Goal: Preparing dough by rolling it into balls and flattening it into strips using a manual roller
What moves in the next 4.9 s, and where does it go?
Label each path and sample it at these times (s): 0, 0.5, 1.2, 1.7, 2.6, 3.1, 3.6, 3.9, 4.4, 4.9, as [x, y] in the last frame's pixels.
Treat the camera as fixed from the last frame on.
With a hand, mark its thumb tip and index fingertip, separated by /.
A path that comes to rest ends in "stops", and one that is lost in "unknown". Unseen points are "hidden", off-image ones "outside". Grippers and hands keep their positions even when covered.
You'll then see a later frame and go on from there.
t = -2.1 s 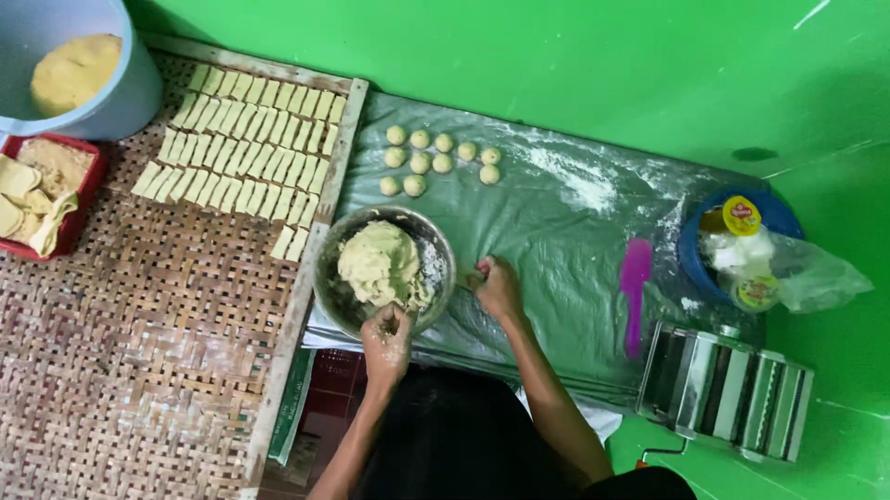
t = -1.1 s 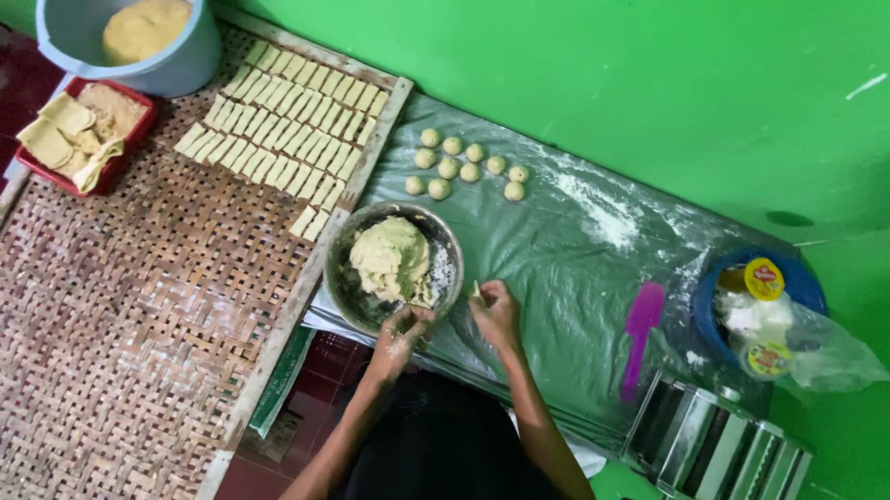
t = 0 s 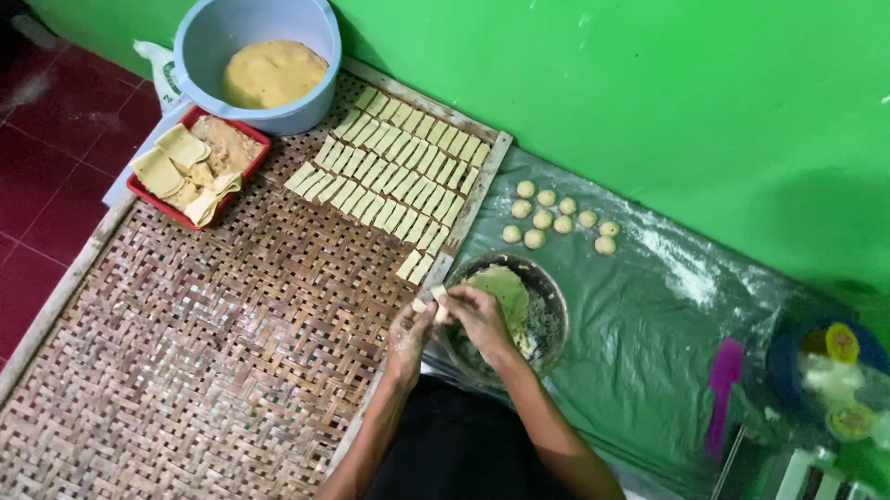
small dough strip: [441, 299] [396, 258] [382, 251] stops
small dough strip: [419, 304] [367, 276] [354, 261] [361, 268] [350, 250] [371, 254] [373, 253] [372, 246] stops
left hand: [434, 304]/[437, 308] [390, 270]/[387, 279] [372, 262]/[362, 266] [378, 274]/[370, 276] [358, 257]/[362, 255] [371, 260]/[377, 260] [369, 261]/[369, 256] [365, 259]/[363, 255] stops
right hand: [440, 299]/[443, 294] [403, 261]/[407, 258] [392, 245]/[390, 241] [392, 246]/[392, 243] [396, 234]/[395, 234] [376, 247]/[375, 243] [378, 244]/[378, 237] [380, 237]/[378, 231] stops

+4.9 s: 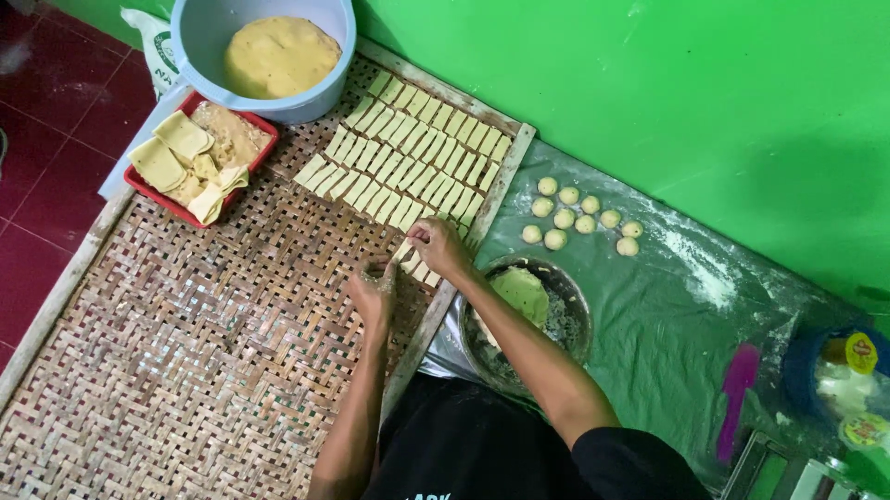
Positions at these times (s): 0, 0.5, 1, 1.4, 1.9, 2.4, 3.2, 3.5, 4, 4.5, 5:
dough ball / flattened dough piece: [555, 239] [555, 239] [555, 239] [555, 239] [543, 237] [578, 254] [640, 366] [651, 381] [644, 380] [657, 391] [663, 401]
left hand: [396, 265]/[390, 262] [405, 271]/[390, 266] [399, 278]/[395, 275] [487, 336]/[486, 363] [517, 383]/[509, 400] [528, 380]/[522, 390] [636, 359]/[627, 357] [652, 374]/[645, 377] [642, 380]/[635, 364] [651, 381]/[642, 378] [638, 381]/[635, 384]
right hand: [411, 242]/[409, 236] [471, 239]/[474, 232] [582, 319]/[582, 312] [567, 327]/[567, 319] [532, 244]/[549, 235] [580, 259]/[574, 253] [634, 386]/[658, 334] [630, 388]/[628, 360] [622, 391]/[632, 351] [632, 386]/[631, 365] [635, 402]/[636, 375]

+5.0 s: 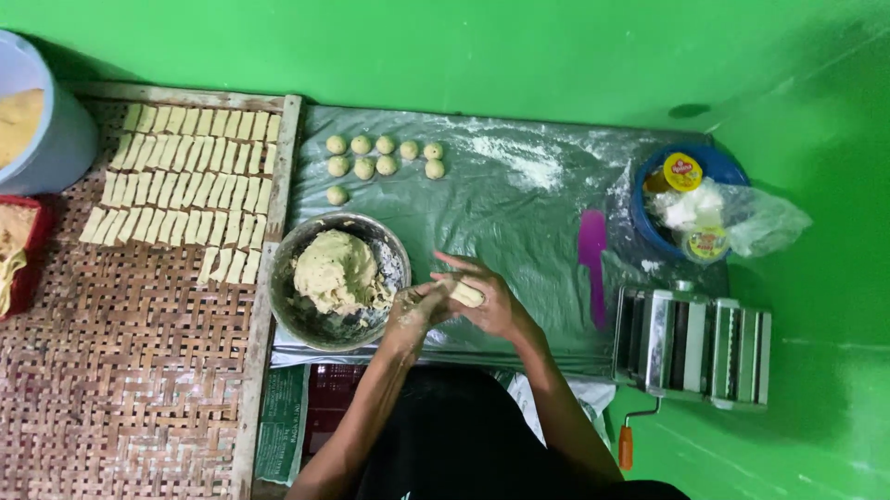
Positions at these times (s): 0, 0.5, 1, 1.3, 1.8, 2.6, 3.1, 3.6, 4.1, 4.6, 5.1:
dough ball / flattened dough piece: [463, 292] [442, 287] [448, 319] [467, 326] [530, 353] [646, 394] [696, 345] [693, 332] [694, 344] stops
pasta roller crank with orange handle: [626, 447] [626, 447] [626, 447] [626, 447] [626, 447] [626, 447] [626, 447] [626, 447] [568, 430] [590, 459] [705, 494]
left hand: [450, 283]/[456, 287] [401, 264]/[442, 282] [460, 334]/[454, 320] [468, 331]/[463, 320] [518, 340]/[519, 338] [643, 405]/[631, 365] [668, 359]/[674, 316] [680, 347]/[686, 313] [682, 355]/[689, 323] stops
right hand: [441, 303]/[434, 277] [453, 298]/[459, 278] [476, 324]/[479, 310] [478, 340]/[490, 331] [528, 350]/[530, 356] [628, 395]/[648, 380] [674, 331]/[681, 333] [681, 402]/[694, 401] [568, 415]/[561, 416] [581, 443]/[579, 463] [687, 463]/[681, 499]

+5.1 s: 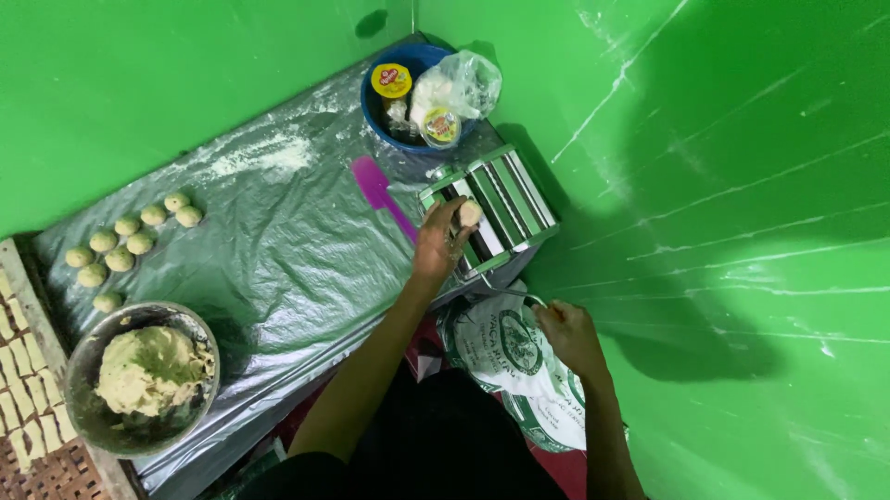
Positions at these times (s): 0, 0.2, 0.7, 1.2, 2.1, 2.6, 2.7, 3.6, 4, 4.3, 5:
dough ball / flattened dough piece: [470, 214] [472, 212] [470, 213] [474, 211] [469, 212] [467, 212] [470, 214] [467, 227] [464, 212] [459, 218] [429, 239]
pasta roller crank with orange handle: [558, 319] [558, 311] [556, 305] [546, 302] [468, 346] [468, 356] [478, 354] [545, 308] [542, 301] [509, 315] [501, 352]
left hand: [478, 227]/[467, 197] [476, 224]/[466, 196] [474, 226]/[464, 200] [477, 221]/[468, 197] [479, 221]/[466, 193] [480, 224]/[464, 193] [480, 229]/[468, 198] [446, 246]/[454, 243] [441, 226]/[436, 224] [420, 224]/[421, 236] [420, 243]/[417, 240]
right hand: [535, 306]/[550, 336] [542, 302]/[543, 326] [543, 287]/[548, 314] [546, 285]/[536, 301] [467, 325]/[461, 358] [465, 347]/[464, 371] [466, 349]/[470, 365] [528, 294]/[541, 319] [527, 294]/[531, 314] [500, 295]/[496, 306] [481, 348]/[497, 373]

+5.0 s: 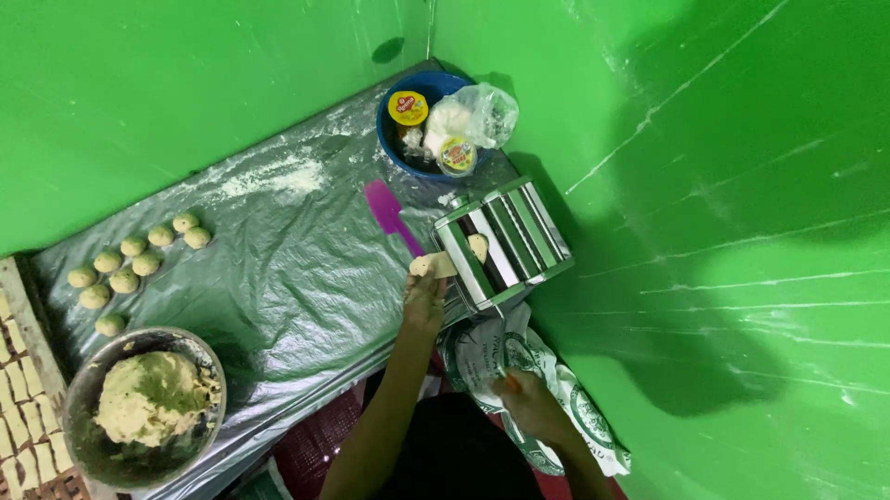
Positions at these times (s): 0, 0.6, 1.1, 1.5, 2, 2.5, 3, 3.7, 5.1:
dough ball / flattened dough piece: [437, 264] [432, 269] [430, 261] [422, 264] [417, 263] [407, 262] [407, 264] [398, 278] [376, 270]
pasta roller crank with orange handle: [512, 385] [560, 330] [482, 370] [511, 380] [568, 329] [480, 372] [487, 380] [489, 397] [480, 363]
left hand: [428, 269]/[425, 265] [421, 270]/[419, 268] [415, 267]/[412, 262] [408, 275]/[404, 265] [398, 270]/[391, 263] [382, 270]/[378, 258] [380, 273]/[377, 261] [365, 286]/[354, 284] [358, 268]/[344, 265]
right hand: [492, 381]/[508, 406] [545, 317]/[552, 338] [471, 371]/[473, 376] [495, 379]/[507, 399] [548, 320]/[560, 342] [462, 366]/[477, 388] [464, 378]/[479, 392] [473, 345]/[487, 341] [463, 361]/[472, 365]

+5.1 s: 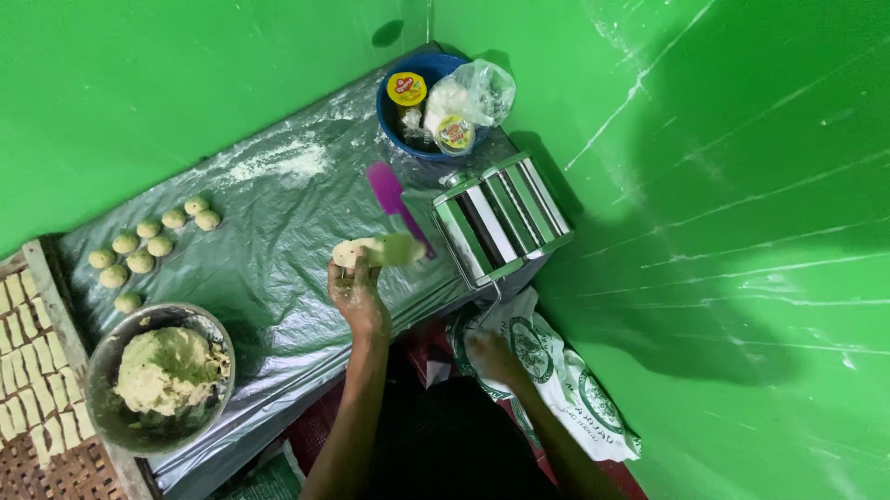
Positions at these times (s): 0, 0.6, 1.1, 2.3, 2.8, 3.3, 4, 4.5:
dough ball / flattened dough piece: [378, 251] [370, 252] [402, 261] [420, 293] [413, 293] [416, 294] [423, 294] [429, 296]
pasta roller crank with orange handle: [483, 350] [480, 357] hidden hidden hidden hidden [486, 371] [486, 371]
left hand: [360, 248]/[348, 246] [351, 250]/[343, 244] [382, 257]/[379, 249] [403, 301]/[425, 296] [411, 305]/[426, 293] [391, 292]/[406, 289] [384, 298]/[398, 291] [382, 301]/[390, 295]
right hand: [466, 347]/[475, 352] [466, 346]/[475, 341] [463, 277]/[421, 282] [424, 295]/[431, 273] [416, 316]/[413, 280] [470, 305]/[458, 290] [471, 285]/[468, 287] [469, 277]/[465, 279]

